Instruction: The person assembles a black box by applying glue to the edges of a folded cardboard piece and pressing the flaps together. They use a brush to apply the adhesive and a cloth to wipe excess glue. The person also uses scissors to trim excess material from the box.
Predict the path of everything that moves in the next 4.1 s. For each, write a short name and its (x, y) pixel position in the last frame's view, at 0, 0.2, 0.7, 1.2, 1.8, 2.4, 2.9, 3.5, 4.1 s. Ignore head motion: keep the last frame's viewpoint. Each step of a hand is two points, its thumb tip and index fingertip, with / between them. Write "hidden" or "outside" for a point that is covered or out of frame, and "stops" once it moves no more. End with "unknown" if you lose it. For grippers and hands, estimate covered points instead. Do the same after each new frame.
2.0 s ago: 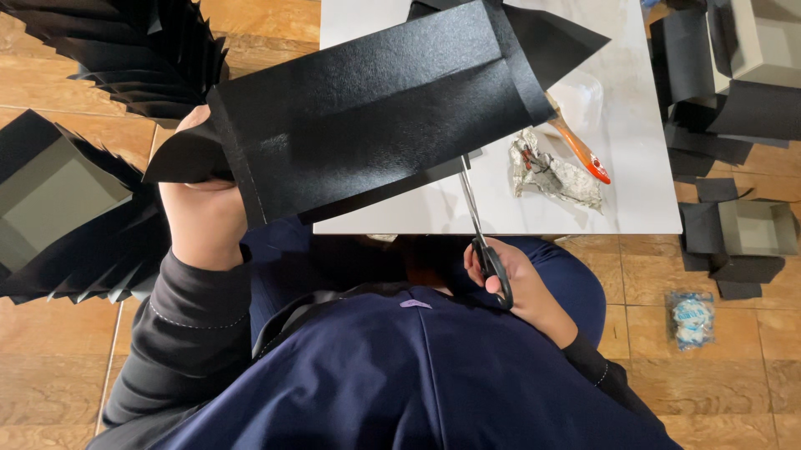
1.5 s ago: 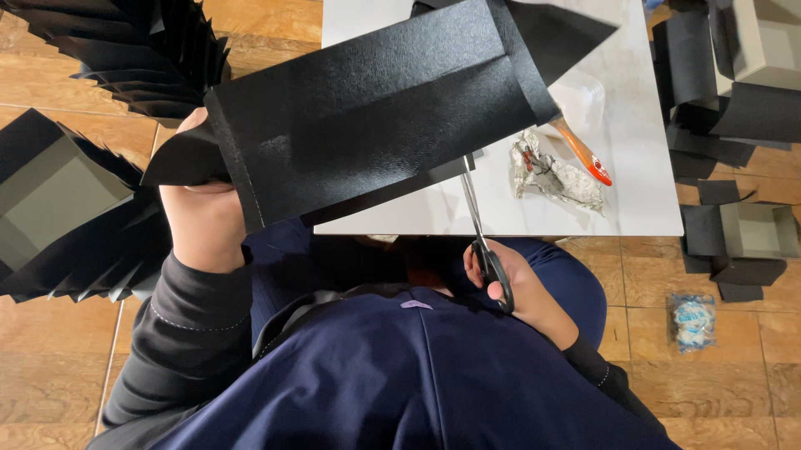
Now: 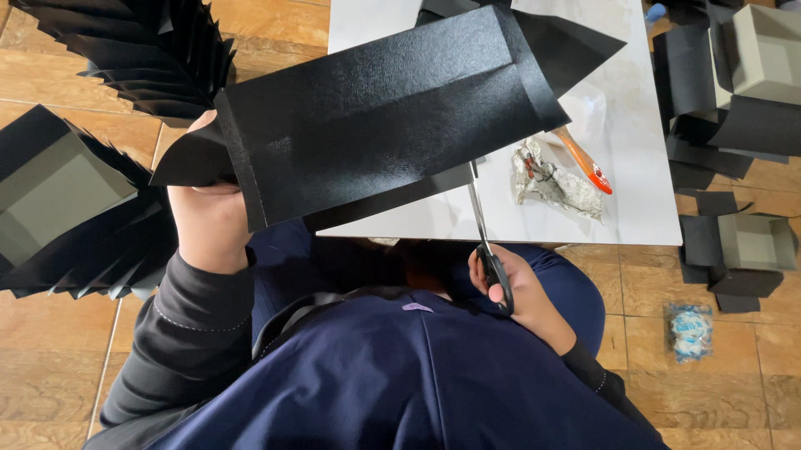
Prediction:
cardboard box with black paper flaps: (386, 122) (385, 123) (383, 124) (379, 104) (496, 83) (491, 87) (494, 91) (491, 90) (438, 75)
black-handled scissors: (484, 243) (484, 244) (484, 247) (478, 247) (427, 264) (428, 263) (425, 266) (423, 263) (430, 261)
left hand: (287, 156)/(251, 117) (290, 156)/(255, 115) (284, 154)/(248, 124) (290, 152)/(230, 110) (390, 124)/(355, 65) (394, 125)/(357, 71) (395, 126)/(361, 73) (395, 129)/(361, 72) (376, 121)/(335, 80)
right hand: (495, 292)/(485, 283) (496, 293)/(486, 284) (492, 299)/(480, 289) (493, 296)/(465, 274) (454, 301)/(432, 285) (455, 302)/(434, 286) (451, 303)/(438, 287) (450, 303)/(441, 291) (451, 305)/(454, 290)

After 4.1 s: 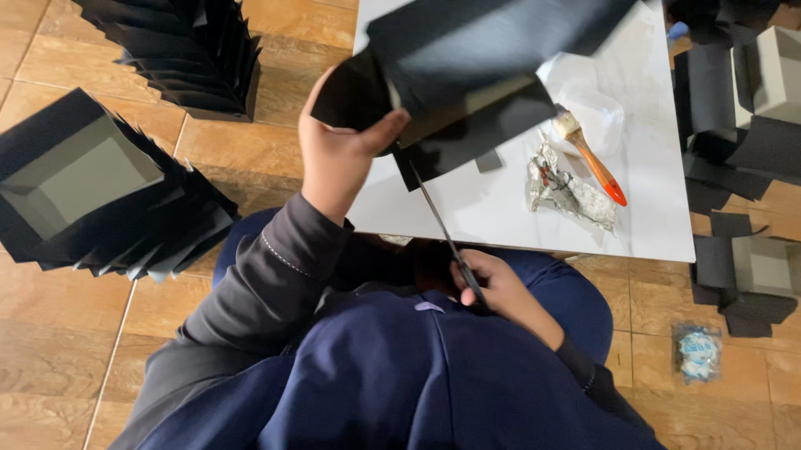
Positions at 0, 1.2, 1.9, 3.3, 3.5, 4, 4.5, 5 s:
cardboard box with black paper flaps: (469, 69) (419, 137) (422, 141) (444, 134) (446, 156) (442, 164) (444, 150) (441, 150)
black-handled scissors: (453, 246) (538, 181) stops
left hand: (406, 111)/(369, 68) (391, 221)/(353, 163) (379, 195)/(371, 166) (382, 198)/(382, 169) (391, 241)/(377, 182) (378, 180)/(374, 179) (385, 161)/(375, 161) (380, 163)/(373, 165)
right hand: (464, 299)/(467, 287) (449, 203)/(459, 192) (472, 199)/(492, 203) (469, 203)/(482, 198) (475, 221)/(482, 226) (481, 220)/(479, 203) (468, 212)/(480, 203) (469, 209)/(478, 206)

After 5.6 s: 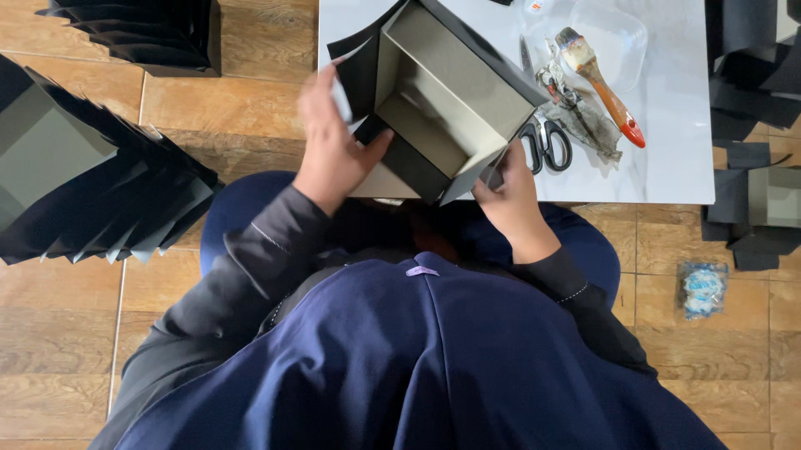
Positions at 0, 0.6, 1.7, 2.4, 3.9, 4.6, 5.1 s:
cardboard box with black paper flaps: (441, 103) (439, 86) (446, 70) (470, 80) (470, 64) (453, 65) (452, 65)
orange-handled glue brush: (599, 86) (599, 86) (599, 86) (700, 28) outside outside outside
left hand: (387, 131)/(331, 70) (438, 209)/(430, 176) (425, 208)/(428, 178) (452, 206)/(445, 174) (436, 167)/(440, 156) (429, 178)/(444, 150) (423, 180)/(430, 161)
right hand: (470, 175)/(486, 142) (493, 168)/(487, 158) (490, 122)/(482, 99) (726, 39)/(749, 38) outside outside outside

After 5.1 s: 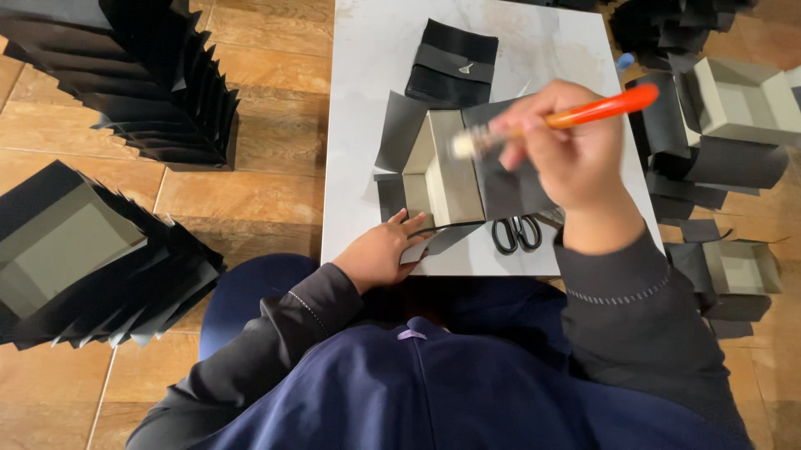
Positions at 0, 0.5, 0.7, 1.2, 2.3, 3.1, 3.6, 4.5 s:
orange-handled glue brush: (553, 121) (538, 110) (536, 132) (504, 107) (531, 213) (576, 234) (585, 233) (507, 70)
right hand: (523, 116)/(514, 127) (510, 102)/(498, 108) (509, 124)/(512, 136) (487, 104)/(475, 107) (502, 204)/(496, 219) (543, 222)/(539, 224) (558, 215)/(542, 227) (487, 60)/(483, 90)

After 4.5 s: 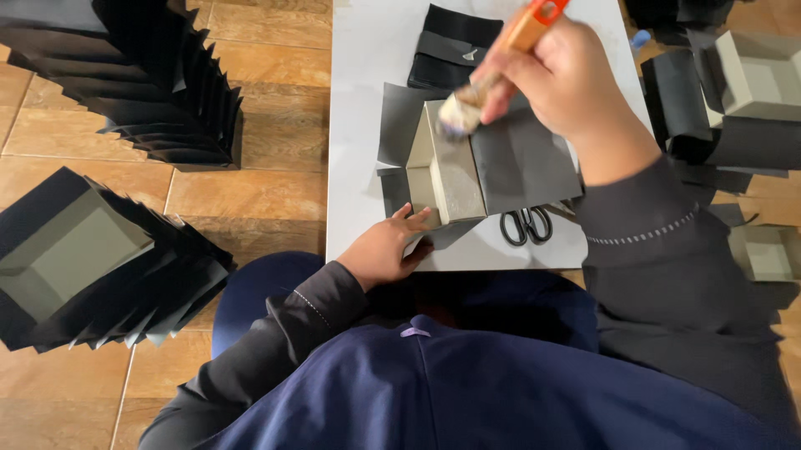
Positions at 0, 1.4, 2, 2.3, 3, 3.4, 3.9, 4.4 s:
cardboard box with black paper flaps: (446, 162) (448, 163) (450, 161) (457, 173) (456, 205) (456, 206) (455, 204) (451, 198)
orange-handled glue brush: (503, 60) (609, 197) stops
left hand: (429, 248)/(432, 235) (433, 253)/(429, 239) (429, 252)/(426, 238) (415, 262)/(428, 229) (391, 232)/(389, 195) (372, 219)/(389, 189) (390, 194)/(387, 194) (393, 182)/(391, 177)
right hand: (482, 49)/(480, 82) (590, 169)/(567, 164) (567, 171)/(561, 177) (538, 169)/(527, 154) (526, 221)/(527, 196) (520, 222)/(527, 201) (533, 194)/(520, 193) (515, 188)/(517, 177)

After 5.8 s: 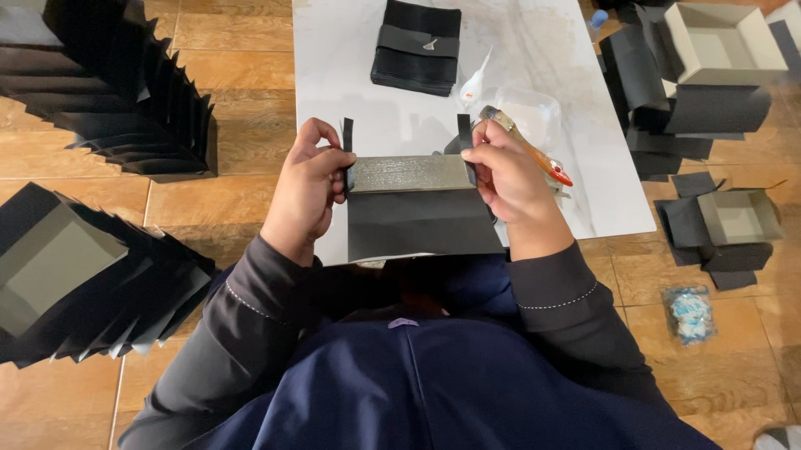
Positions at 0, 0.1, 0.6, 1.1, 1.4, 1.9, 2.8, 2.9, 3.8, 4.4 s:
cardboard box with black paper flaps: (411, 185) (410, 184) (412, 185) (410, 184) (411, 187) (406, 187) (394, 154) (401, 155) stops
orange-handled glue brush: (528, 148) (528, 148) (528, 148) (528, 148) (528, 148) (528, 148) (567, 132) (615, 122) (511, 228) (524, 263)
left hand: (351, 156)/(336, 144) (351, 157)/(336, 144) (355, 185)/(326, 142) (349, 157)/(334, 139) (351, 158)/(337, 141) (343, 159)/(325, 119) (372, 218)/(357, 216) (392, 223)/(384, 220) (416, 222)/(402, 216) (415, 222)/(403, 215)
right hand: (463, 151)/(477, 146) (464, 151)/(477, 145) (465, 151)/(479, 147) (468, 165)/(480, 144) (468, 163)/(477, 152) (479, 165)/(482, 148) (568, 165)/(577, 150) (622, 155)/(644, 146) (472, 217)/(475, 217) (480, 254)/(479, 248)

